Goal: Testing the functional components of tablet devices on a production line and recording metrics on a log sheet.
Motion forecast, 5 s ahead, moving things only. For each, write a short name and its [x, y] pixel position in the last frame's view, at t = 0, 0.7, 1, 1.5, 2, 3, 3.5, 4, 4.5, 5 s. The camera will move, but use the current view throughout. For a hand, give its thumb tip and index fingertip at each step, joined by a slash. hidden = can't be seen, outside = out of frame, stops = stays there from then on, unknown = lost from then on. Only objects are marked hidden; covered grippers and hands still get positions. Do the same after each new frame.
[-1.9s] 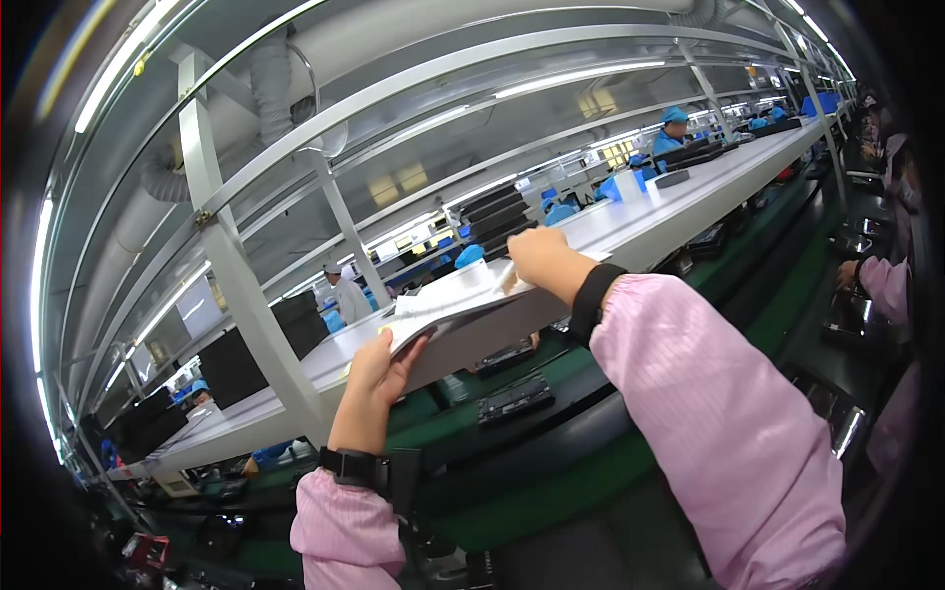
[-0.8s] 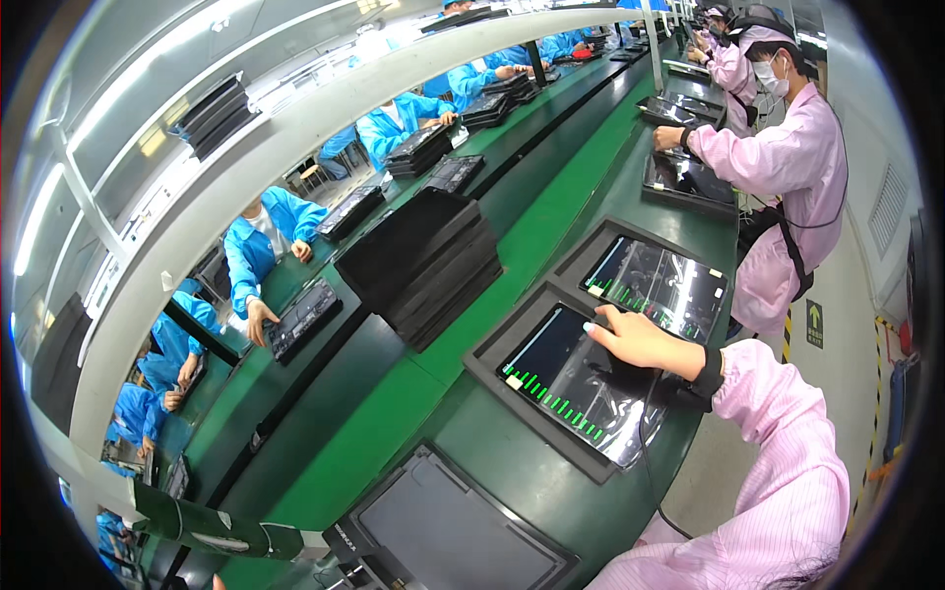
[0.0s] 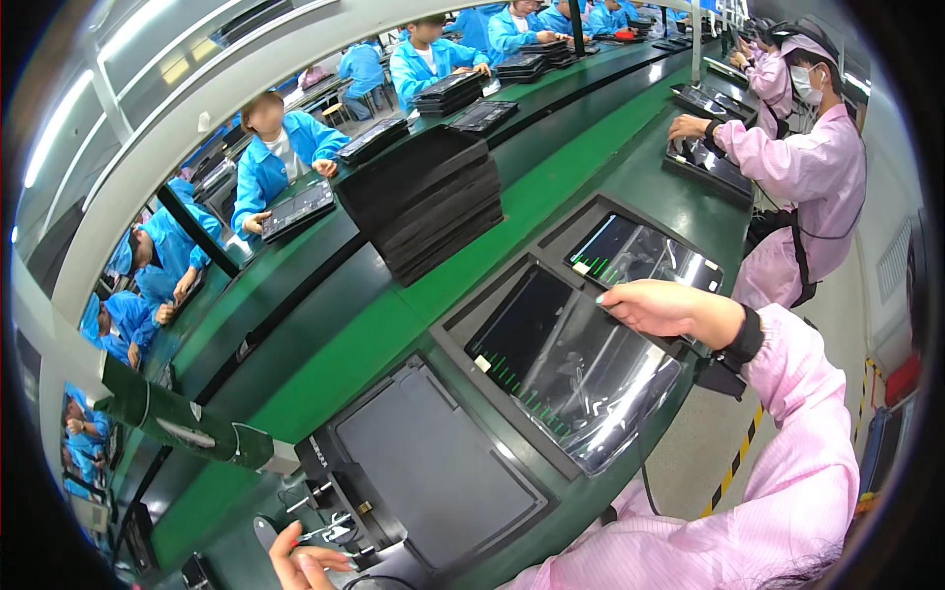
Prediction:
tablet with green test list: [573, 366] [566, 345] [553, 354] [502, 406] [482, 440] [449, 452] [429, 464] [441, 464] stops
red-handled toggle clamp: [328, 531] [328, 531] [328, 531] [328, 531] [328, 531] [328, 531] [323, 531] [314, 533] [348, 519] [338, 522]
left hand: [302, 551]/[294, 524] [347, 559]/[360, 540] [466, 573]/[452, 517] [471, 531]/[463, 537] [533, 497]/[524, 495] [275, 514]/[287, 518] [290, 527]/[298, 528] [279, 527]/[287, 506] [372, 518]/[354, 491] [297, 523]/[285, 512]
right hand: [602, 301]/[598, 305] [658, 366]/[646, 291] [632, 382]/[602, 344] [579, 405]/[554, 377] [565, 430]/[537, 414] [509, 441]/[487, 411] [483, 461]/[476, 413] [495, 460]/[487, 408] stops

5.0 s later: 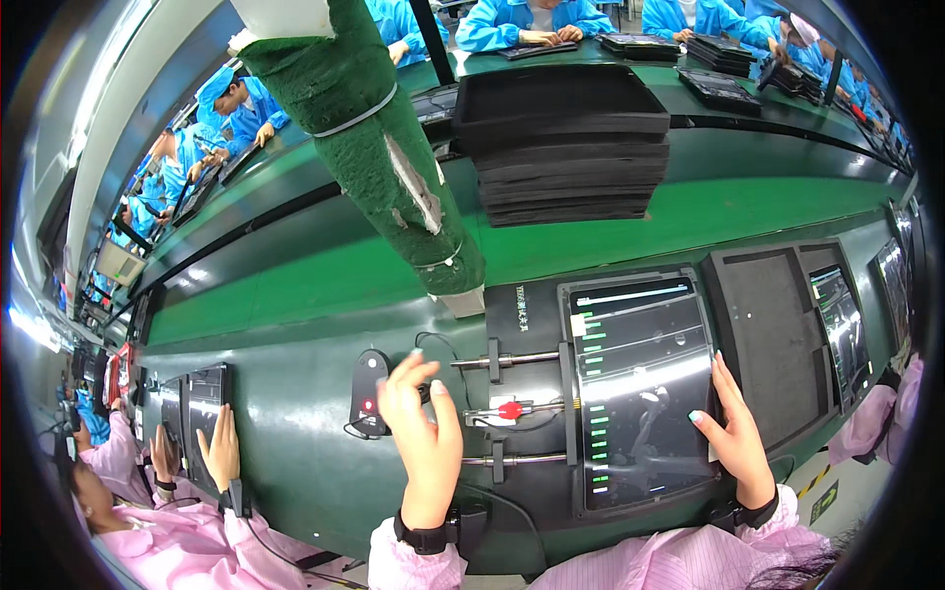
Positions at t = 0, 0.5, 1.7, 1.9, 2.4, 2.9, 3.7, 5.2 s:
tablet with green test list: [645, 389] [642, 389] [655, 387] [684, 375] [777, 357] [775, 366] [800, 358] [776, 346]
red-handled toggle clamp: [509, 410] [509, 410] [478, 413] [500, 422] stops
left hand: [438, 387]/[430, 366] [424, 384]/[399, 361] [431, 408]/[413, 366] [497, 408]/[458, 354] [709, 444]/[709, 444] [708, 443]/[699, 446] [739, 426]/[759, 441] [628, 434]/[645, 452]
right hand: [695, 420]/[715, 360] [692, 420]/[712, 362] [702, 416]/[709, 361] [745, 416]/[747, 349] [819, 390]/[817, 334] [812, 394]/[811, 344] [834, 380]/[834, 333] [864, 328]/[862, 336]

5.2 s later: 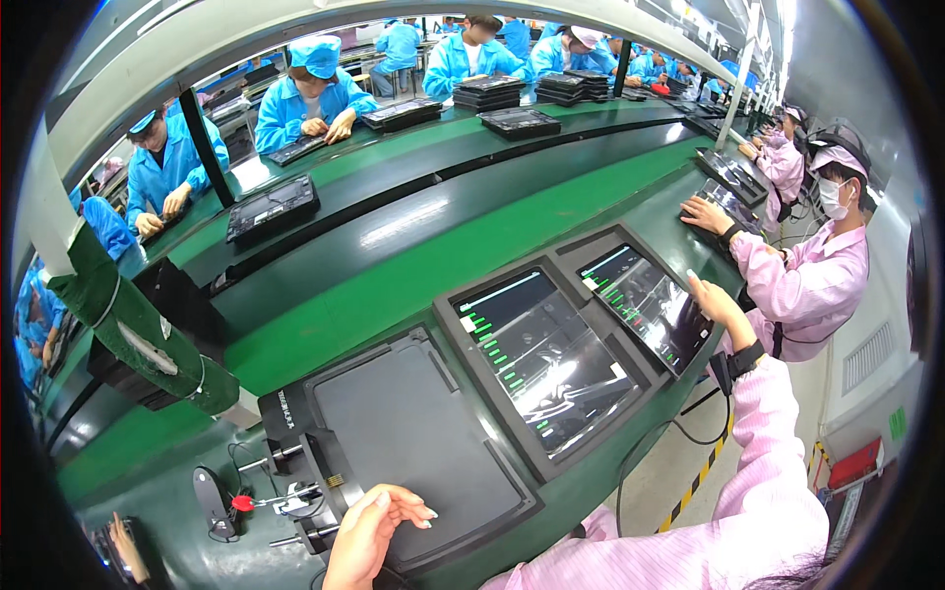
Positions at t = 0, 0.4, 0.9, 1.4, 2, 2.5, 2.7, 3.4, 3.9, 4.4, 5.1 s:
tablet with green and red test list: [647, 304] [647, 304] [666, 300] [582, 342] [538, 367] [519, 392] [503, 387] [431, 442] [399, 451] stops
red-handled toggle clamp: [270, 501] [270, 501] [270, 501] [270, 501] [270, 501] [270, 501] [270, 501] [271, 501] [278, 499] [287, 497] [308, 493]
right hand: [686, 282]/[691, 287] [696, 273]/[698, 297] [714, 260]/[699, 289] [688, 337]/[636, 343] [641, 363]/[580, 360] [618, 381]/[557, 377] [614, 374]/[557, 377] [527, 410]/[517, 450] [512, 416]/[488, 408] [479, 455]/[482, 407] [477, 455]/[483, 410]

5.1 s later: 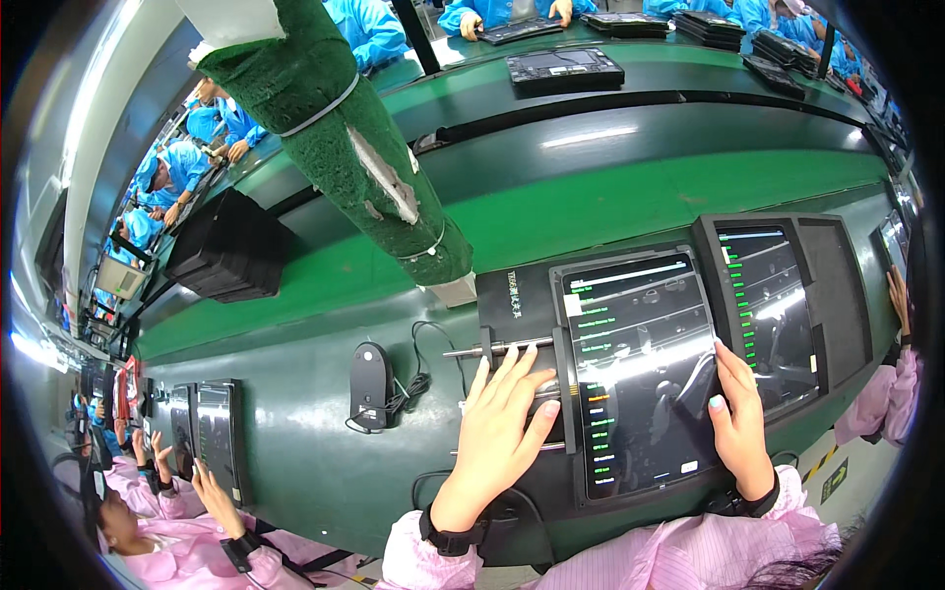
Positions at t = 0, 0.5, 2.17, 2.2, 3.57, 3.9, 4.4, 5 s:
tablet with green and red test list: [644, 375] [644, 374] [641, 369] [643, 364] [731, 342] [826, 311] [833, 300] [829, 297]
red-handled toggle clamp: [509, 398] [502, 399] [464, 403] [466, 404] stops
left hand: [549, 401]/[550, 372] [436, 374]/[427, 351] [410, 384]/[408, 350] [414, 382]/[411, 348] [667, 347]/[724, 359] [753, 510]/[741, 537] [609, 479]/[631, 478] [597, 450]/[623, 443]
right hand: [706, 400]/[718, 354] [707, 397]/[717, 356] [748, 366]/[708, 368] [750, 366]/[709, 367] [824, 361]/[779, 345] [881, 343]/[850, 327] [874, 284]/[857, 297] [820, 427]/[842, 410]

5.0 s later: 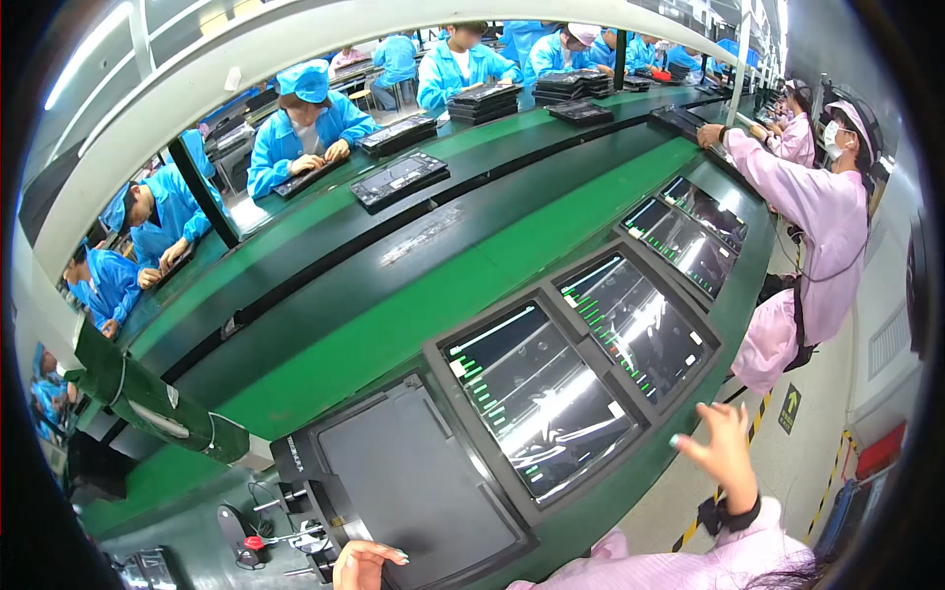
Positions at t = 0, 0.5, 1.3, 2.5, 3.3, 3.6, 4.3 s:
tablet with green test list: [537, 398] [499, 361] [417, 262] [388, 286] stops
tablet with green and red test list: [632, 326] [596, 286] [502, 215] [474, 234] stops
black two-slot foam tray: [588, 358] [552, 321] [463, 239] [436, 262] stops
tablet with green test list: [679, 246] [679, 246] [679, 246] [684, 229] [674, 260] [653, 337] [648, 410]
tablet with green test list: [706, 212] [706, 212] [706, 212] [707, 204] [700, 237] [678, 290] [671, 342]
flat black foam tray: [688, 236] [688, 236] [688, 236] [684, 230] [675, 266] [647, 329] [654, 383]
left hand: [356, 559]/[387, 550] [326, 565]/[400, 574] [340, 557]/[392, 560] [357, 512]/[383, 523] [352, 517]/[376, 523] [396, 525]/[425, 526] [443, 549]/[473, 541]
right hand: [675, 446]/[704, 412] [589, 423]/[645, 367] [478, 308]/[524, 262] [691, 234]/[702, 243] [675, 252]/[678, 268] [640, 333]/[645, 358] [641, 340]/[621, 348]

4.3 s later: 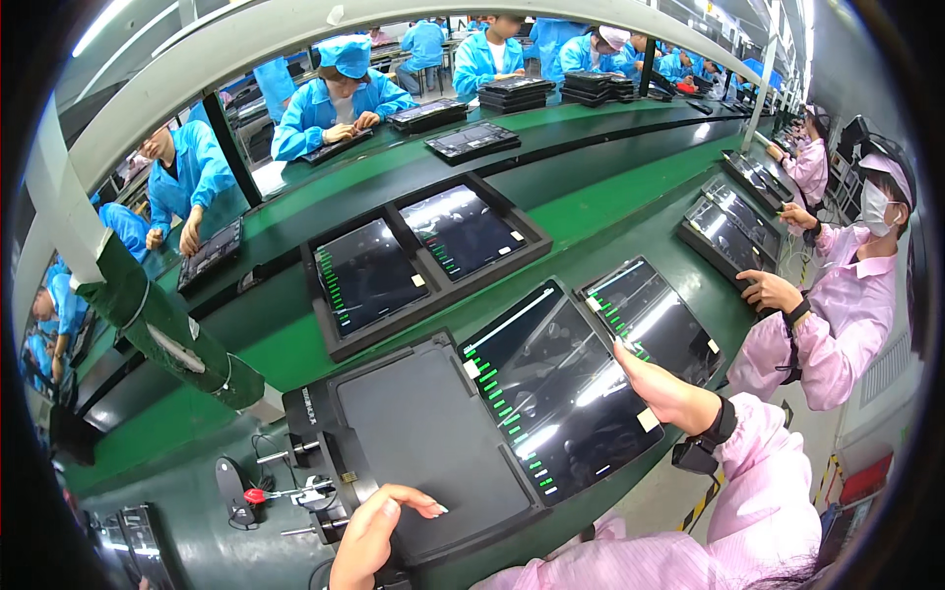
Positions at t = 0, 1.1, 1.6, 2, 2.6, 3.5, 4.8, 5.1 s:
tablet with green test list: [561, 391] [523, 374] [467, 375] [484, 381] [462, 400] [455, 405] [405, 437] [373, 445]
left hand: [396, 498]/[426, 498] [438, 491]/[438, 486] [446, 472]/[445, 466] [442, 466]/[441, 460] [426, 465]/[428, 461] [405, 470]/[411, 468] [229, 469]/[228, 460] [227, 468]/[243, 466]
right hand: [617, 341]/[601, 347] [590, 385]/[561, 386] [546, 418]/[518, 424] [551, 412]/[499, 414] [538, 409]/[501, 414] [523, 417]/[480, 427] [482, 387]/[468, 383] [443, 411]/[448, 388]

